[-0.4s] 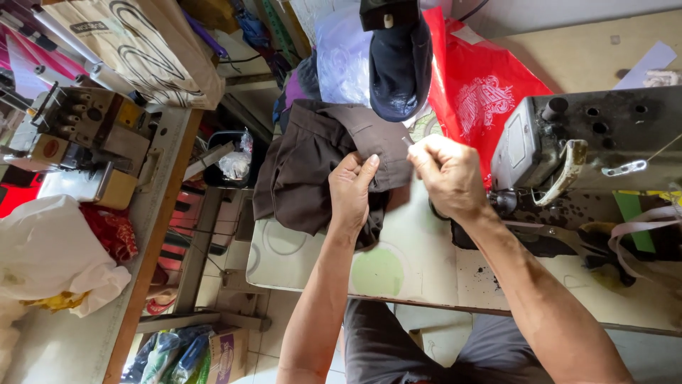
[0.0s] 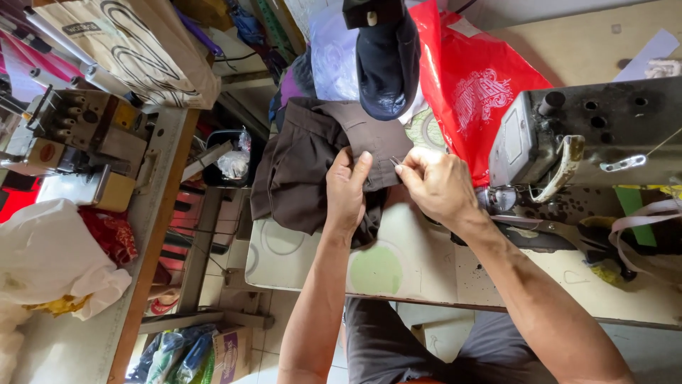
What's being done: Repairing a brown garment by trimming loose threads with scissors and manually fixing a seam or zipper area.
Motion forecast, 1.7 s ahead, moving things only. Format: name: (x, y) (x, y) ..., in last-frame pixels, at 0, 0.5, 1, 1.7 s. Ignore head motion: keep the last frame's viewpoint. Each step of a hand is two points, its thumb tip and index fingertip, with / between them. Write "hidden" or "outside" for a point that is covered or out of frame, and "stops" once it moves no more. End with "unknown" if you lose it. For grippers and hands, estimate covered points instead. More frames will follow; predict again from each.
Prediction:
left hand: (369, 151)/(368, 142) (383, 162)/(368, 144) (389, 166)/(373, 147) (382, 162)/(372, 146)

